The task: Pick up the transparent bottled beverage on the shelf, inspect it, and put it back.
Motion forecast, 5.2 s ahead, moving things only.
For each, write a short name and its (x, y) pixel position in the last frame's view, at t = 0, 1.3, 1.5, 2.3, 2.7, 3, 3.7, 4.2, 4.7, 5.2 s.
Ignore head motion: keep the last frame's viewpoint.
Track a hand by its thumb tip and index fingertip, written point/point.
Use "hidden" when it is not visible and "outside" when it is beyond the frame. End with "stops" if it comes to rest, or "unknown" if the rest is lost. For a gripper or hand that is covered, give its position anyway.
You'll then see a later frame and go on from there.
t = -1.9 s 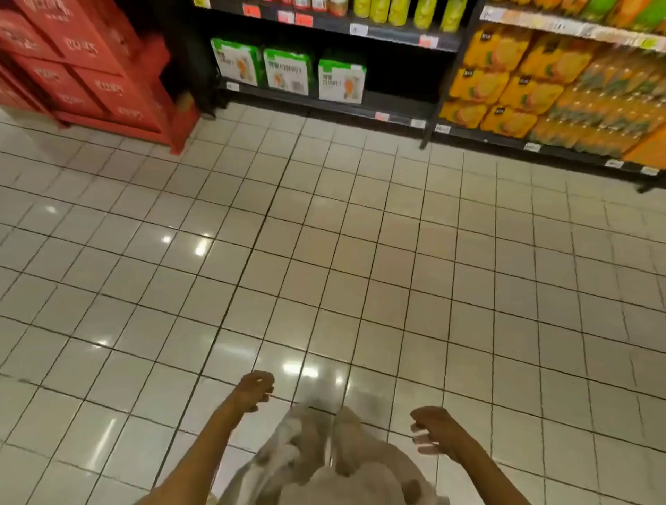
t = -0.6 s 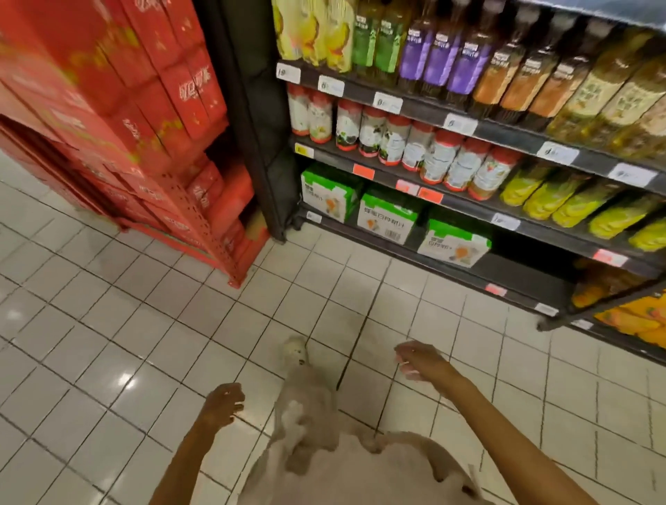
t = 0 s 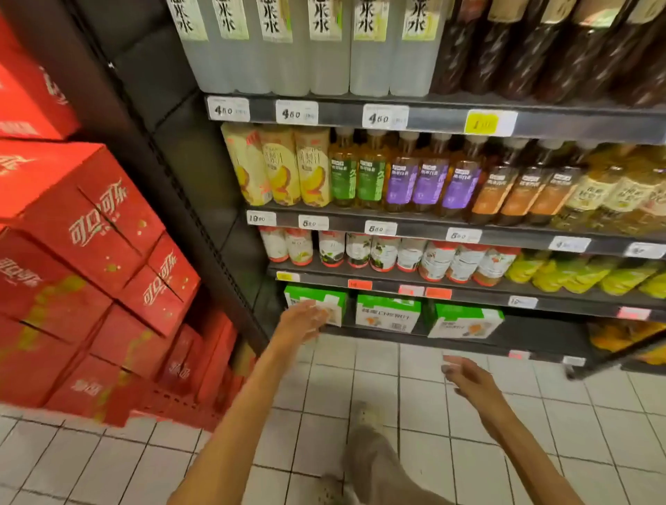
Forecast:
clear barley water bottle with green cap: (200, 44) (200, 44) (200, 44) (203, 39) (203, 44) (203, 44) (204, 48) (204, 96) (224, 126) (239, 130)
left hand: (313, 311)/(322, 310) (235, 85)/(185, 54) (233, 78)/(182, 57) (236, 79)/(183, 66) (235, 89)/(180, 73) (234, 89)/(179, 74) (238, 82)/(189, 72) (234, 120)/(186, 110) (219, 125)/(234, 131) (231, 140)/(251, 146)
right hand: (444, 372)/(441, 364) outside outside outside outside outside outside (175, 23)/(185, 5) (204, 42)/(191, 50) (195, 37)/(182, 38)

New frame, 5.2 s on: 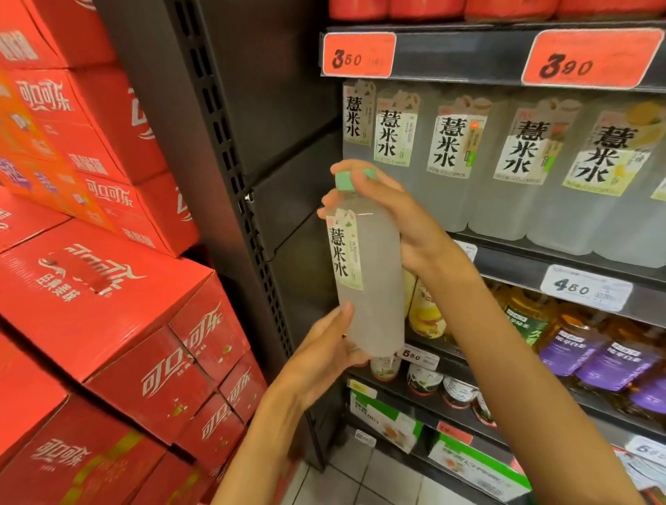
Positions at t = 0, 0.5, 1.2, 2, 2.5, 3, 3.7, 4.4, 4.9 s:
clear barley water bottle with green cap: (366, 266) (369, 262) (365, 259) (360, 269) (356, 276) (366, 271) (354, 247) (384, 256) (371, 266)
left hand: (362, 302)/(379, 293) (358, 296)/(387, 290) (321, 269)/(371, 266) unknown
right hand: (351, 175)/(334, 172) (372, 159)/(360, 172) (382, 158)/(356, 166) unknown

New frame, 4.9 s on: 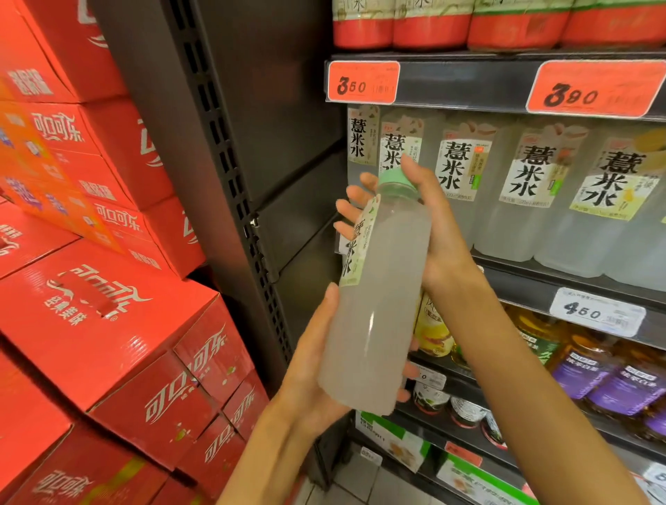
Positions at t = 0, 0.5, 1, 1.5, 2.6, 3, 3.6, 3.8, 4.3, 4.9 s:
clear barley water bottle with green cap: (377, 294) (368, 297) (367, 288) (383, 287) (371, 284) (367, 283) (355, 270) (361, 274) (367, 284) (363, 282)
left hand: (352, 288)/(408, 304) (365, 318)/(408, 307) (380, 333)/(372, 292) (364, 298)/(375, 279) unknown
right hand: (396, 161)/(358, 181) (373, 169)/(349, 187) (373, 165)/(360, 171) (367, 182)/(363, 192) unknown

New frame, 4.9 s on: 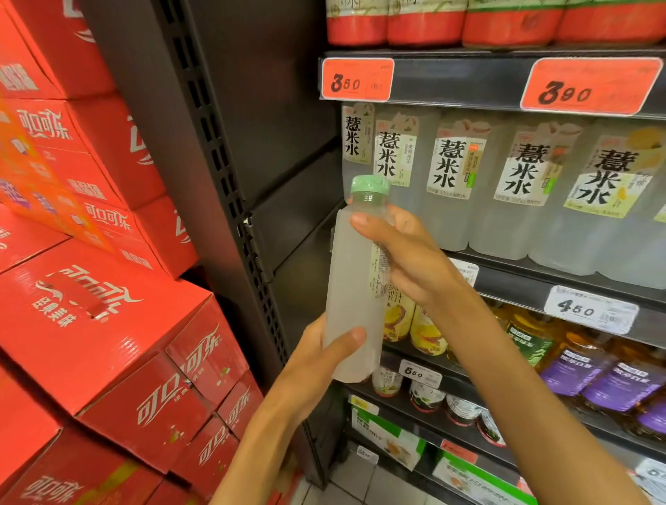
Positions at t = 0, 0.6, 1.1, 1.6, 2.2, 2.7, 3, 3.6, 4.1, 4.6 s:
clear barley water bottle with green cap: (358, 281) (344, 246) (341, 187) (343, 178) (348, 166) stops
clear barley water bottle with green cap: (399, 165) (399, 165) (399, 165) (399, 165) (399, 165) (399, 165) (399, 165) (389, 166) (389, 178) (374, 225)
left hand: (366, 332)/(370, 303) (375, 294)/(333, 262) (378, 242)/(332, 209) (370, 220)/(312, 192) (374, 204)/(316, 181) (379, 201)/(324, 193) (372, 209)/(330, 188) (407, 229)/(371, 204) (418, 238)/(364, 217) (411, 295)/(352, 266)
right hand: (350, 220)/(341, 208) (341, 215)/(351, 185) (336, 169)/(357, 155) (386, 168)/(391, 151) (392, 147)/(426, 148) (398, 145)/(431, 151) (401, 143)/(431, 151) (369, 137)/(418, 157) (375, 112)/(419, 149) (382, 178)/(410, 146)

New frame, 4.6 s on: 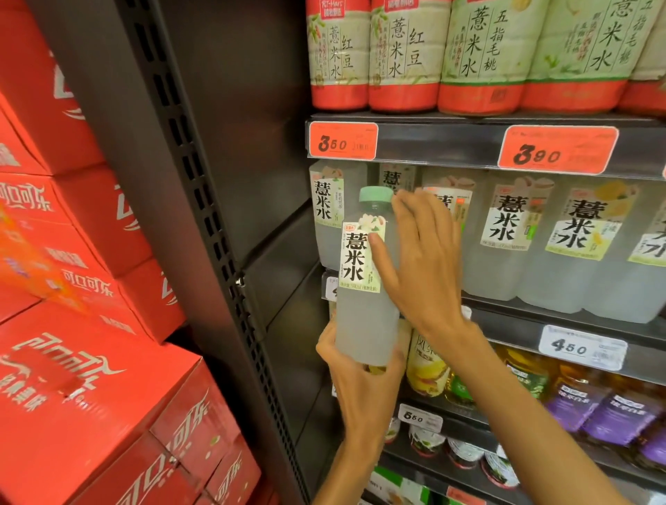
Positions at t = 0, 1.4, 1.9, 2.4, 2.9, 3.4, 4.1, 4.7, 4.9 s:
clear barley water bottle with green cap: (368, 279) (397, 354) (398, 341) (401, 345) (411, 367) (403, 359) (404, 333) (420, 347) (430, 347)
left hand: (408, 344)/(347, 317) (403, 397)/(417, 370) (358, 344)/(403, 342) (366, 350)/(405, 345) (374, 347)/(461, 348) (401, 394)/(420, 371) (401, 355)/(374, 307) (424, 412)/(404, 353) (429, 397)/(412, 340)
right hand: (372, 231)/(397, 199) (403, 248)/(368, 249) (393, 232)/(376, 237) (380, 242)/(377, 249) (394, 248)/(367, 270) (386, 238)/(361, 239) (362, 363)/(401, 265) (401, 356)/(381, 264) (411, 293)/(411, 250)

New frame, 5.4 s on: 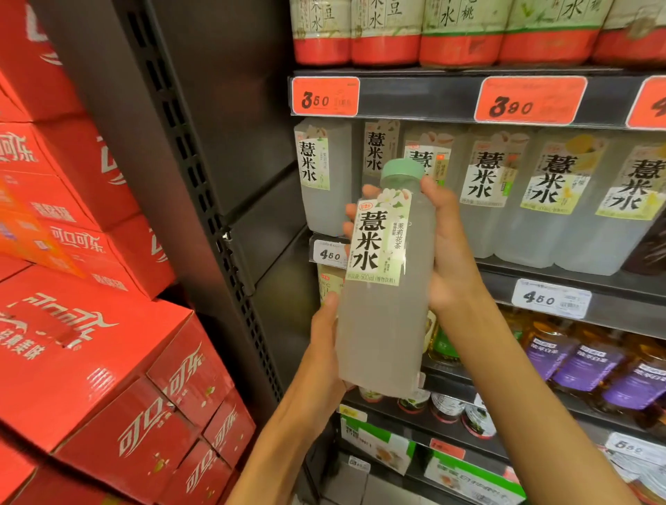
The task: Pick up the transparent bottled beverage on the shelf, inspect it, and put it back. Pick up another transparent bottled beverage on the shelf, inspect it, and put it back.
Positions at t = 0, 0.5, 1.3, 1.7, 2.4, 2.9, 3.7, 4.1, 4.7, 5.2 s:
clear barley water bottle with green cap: (387, 281) (377, 269) (385, 272) (394, 285) (389, 294) (384, 287) (363, 223) (357, 196) (365, 187) (369, 185)
left hand: (338, 295)/(381, 292) (401, 348)/(379, 295) (366, 289)/(393, 275) (363, 298)/(393, 290) (366, 282)/(457, 302) (369, 295)/(421, 297) (360, 247)/(353, 226) (385, 241)/(332, 198) (390, 224)/(339, 180) (396, 212)/(339, 180)
right hand: (409, 179)/(357, 194) (403, 167)/(369, 187) (427, 161)/(377, 176) (392, 175)/(362, 185) (369, 205)/(350, 210) (376, 192)/(350, 198) (366, 187)/(383, 169) (354, 176)/(383, 154) (438, 154)/(468, 146) (414, 145)/(460, 169)

